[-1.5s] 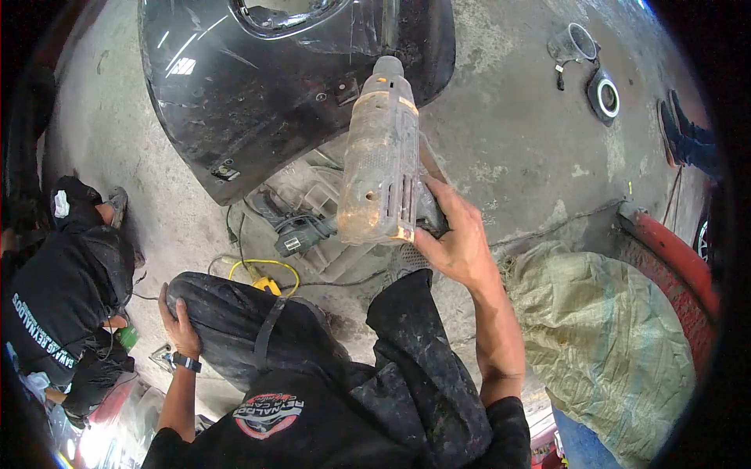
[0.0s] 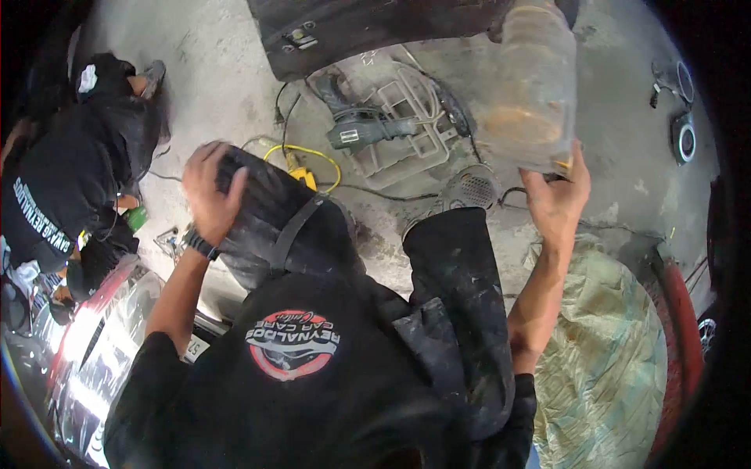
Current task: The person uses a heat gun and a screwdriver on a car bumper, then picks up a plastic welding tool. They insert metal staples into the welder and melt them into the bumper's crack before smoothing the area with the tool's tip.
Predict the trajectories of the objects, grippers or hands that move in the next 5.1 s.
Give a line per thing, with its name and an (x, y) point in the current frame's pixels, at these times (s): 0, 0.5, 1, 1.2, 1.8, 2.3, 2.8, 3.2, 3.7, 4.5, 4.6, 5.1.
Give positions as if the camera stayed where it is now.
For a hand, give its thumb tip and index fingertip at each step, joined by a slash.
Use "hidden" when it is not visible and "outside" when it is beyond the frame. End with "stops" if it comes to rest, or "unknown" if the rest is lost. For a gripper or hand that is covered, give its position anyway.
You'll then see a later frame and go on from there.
dusty grey heat gun: (534, 91) (555, 96) (554, 104) (556, 104) (507, 101) (493, 95) (508, 77) (509, 78) (555, 103) (512, 84) (512, 81) (514, 78)
long flat-head screwdriver: (429, 80) (429, 80) (429, 80) (429, 80) (429, 80) (429, 80) (429, 80) (429, 80) (427, 80) (443, 93) (447, 99) (433, 119)
grey moulded plastic tool tray: (399, 129) (400, 114) (396, 109) (392, 130) (385, 138) (351, 151) (340, 124) stops
dark grey pistol-grip power tool: (356, 125) (356, 125) (356, 125) (347, 121) (333, 117) (302, 130) (315, 150) stops
left hand: (240, 170)/(227, 144) (448, 169)/(456, 151) (441, 168)/(454, 140) (444, 148)/(450, 102) (415, 138)/(428, 99) (384, 155)/(381, 111) (461, 111)/(456, 87) (473, 99)/(466, 91) (455, 89)/(450, 89) (444, 112)/(444, 115) (447, 123)/(443, 119) (426, 143)/(422, 144)
right hand: (519, 163)/(545, 122) (537, 166)/(557, 135) (539, 179)/(566, 141) (536, 175)/(560, 141) (508, 179)/(533, 131) (504, 178)/(529, 130) (518, 158)/(543, 114) (519, 158)/(543, 114) (532, 172)/(558, 132) (518, 164)/(542, 115) (518, 163)/(543, 115) (520, 161)/(547, 112)

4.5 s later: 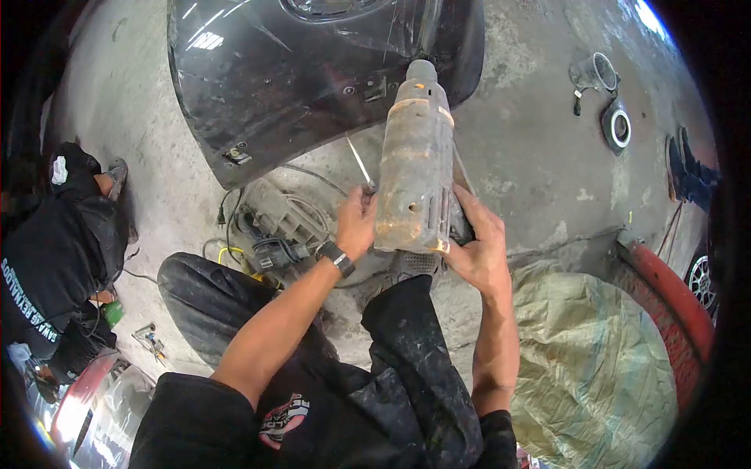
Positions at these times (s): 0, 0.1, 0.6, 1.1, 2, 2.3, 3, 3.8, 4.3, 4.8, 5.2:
dusty grey heat gun: (418, 166) (418, 164) (418, 162) (464, 174) (479, 185) (478, 184) (467, 182) stops
long flat-head screwdriver: (368, 182) (370, 190) (358, 214) (352, 210) (409, 178) (414, 170) (469, 133) (470, 110) stops
left hand: (374, 196)/(376, 197) (377, 207)/(374, 203) (359, 233)/(358, 232) (354, 231)/(357, 228) (414, 210)/(418, 194) (425, 204)/(429, 187) (440, 138)/(424, 116) (411, 95)/(417, 101) stops
right hand: (437, 237)/(451, 186) (436, 236)/(452, 186) (437, 234)/(454, 182) (462, 238)/(489, 201) (487, 229)/(500, 194) (487, 225)/(503, 194) (472, 170)/(478, 152) (485, 139)/(498, 133) stops

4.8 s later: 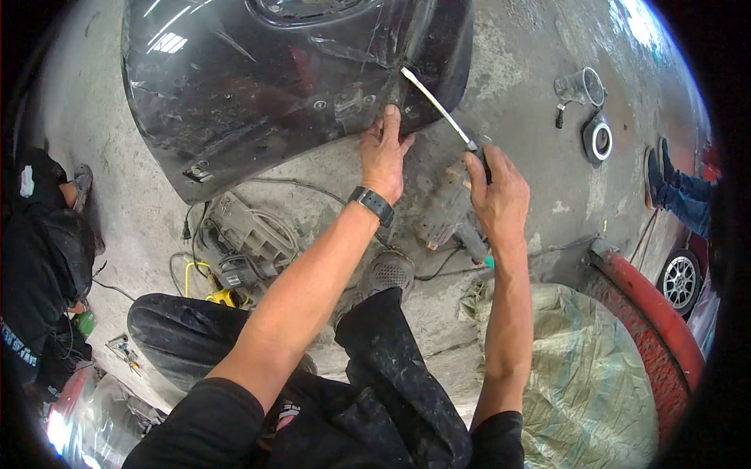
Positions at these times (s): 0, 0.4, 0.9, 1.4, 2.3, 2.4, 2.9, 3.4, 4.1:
left hand: (388, 107)/(396, 112) (388, 108)/(397, 111) (402, 117)/(384, 117) (416, 107)/(385, 95) (395, 77)/(405, 85) (395, 77)/(404, 85) (395, 80)/(404, 81) (389, 87)/(397, 84) (383, 89)/(393, 81)
right hand: (468, 157)/(483, 152) (467, 158)/(483, 151) (466, 158)/(482, 151) (468, 158)/(483, 152) (464, 158)/(474, 158) (465, 154)/(476, 158) (464, 141)/(477, 145) stops

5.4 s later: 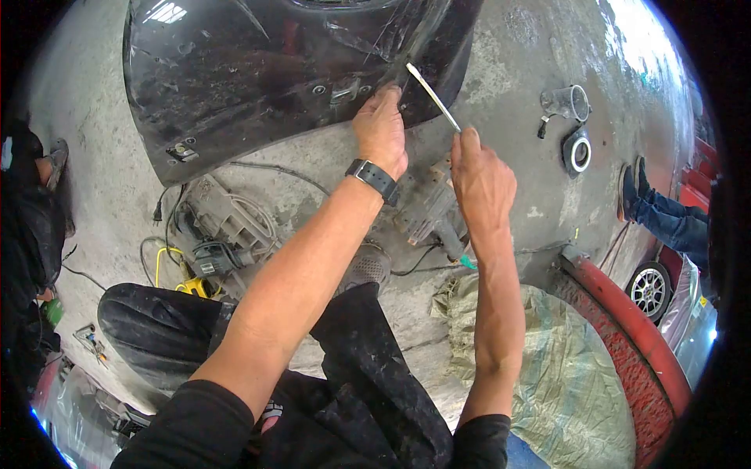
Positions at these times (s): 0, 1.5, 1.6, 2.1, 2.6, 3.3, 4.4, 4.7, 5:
long flat-head screwdriver: (455, 125) (454, 131) (455, 130) (463, 126) (450, 115) (453, 131) (454, 134) (445, 126) (433, 142)
left hand: (397, 85)/(398, 82) (394, 86)/(396, 81) (394, 87)/(395, 82) (394, 87)/(396, 84) (396, 85)/(397, 84) (407, 107)/(377, 85) (281, 303)/(287, 259) (277, 285)/(282, 252) (352, 118)/(350, 94)
right hand: (455, 141)/(469, 147) (453, 146)/(467, 155) (454, 143)/(469, 153) (461, 140)/(472, 149) (450, 128)/(458, 130) (452, 141)/(461, 148) (452, 146)/(465, 158) (444, 142)/(458, 152) (435, 155)/(446, 159)

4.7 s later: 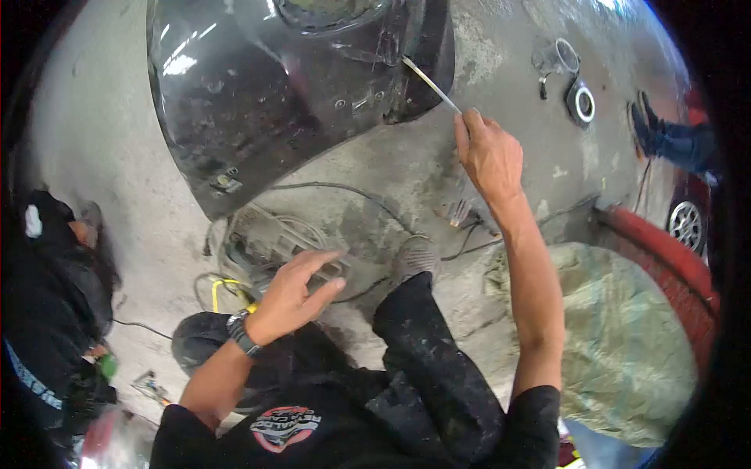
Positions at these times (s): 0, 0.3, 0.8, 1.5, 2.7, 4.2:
long flat-head screwdriver: (455, 108) (449, 124) (445, 123) (447, 123) (450, 115) (446, 113)
left hand: (341, 282)/(340, 252) (377, 117)/(369, 98) outside outside outside/(402, 5) outside/(404, 3)
right hand: (458, 121)/(473, 127) (453, 135)/(464, 137) (448, 139)/(457, 138) (450, 136)/(459, 139) (456, 128)/(463, 129) (450, 126)/(458, 128)

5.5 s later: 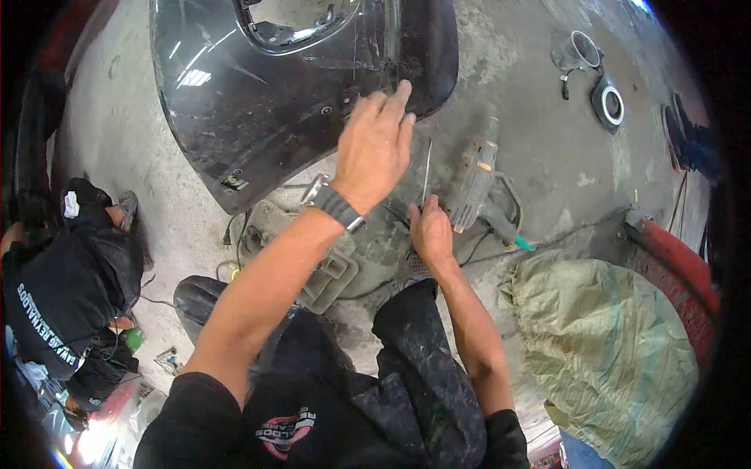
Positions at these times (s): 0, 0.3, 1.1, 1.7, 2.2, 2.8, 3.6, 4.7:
long flat-head screwdriver: (425, 193) (424, 195) (452, 146) (446, 102) (446, 98) (444, 95) (483, 89) (468, 68)
left hand: (409, 116)/(402, 81) (417, 123)/(384, 69) (393, 113)/(391, 107) (403, 90)/(391, 87) (389, 79)/(403, 81) (385, 71)/(402, 75) (389, 70)/(399, 76) (389, 70)/(395, 76)
right hand: (412, 207)/(426, 205) (411, 206)/(427, 202) (454, 161)/(458, 161) (452, 110)/(473, 121) (453, 106)/(475, 116) (451, 103)/(473, 114) (479, 96)/(494, 120) (473, 80)/(491, 103)

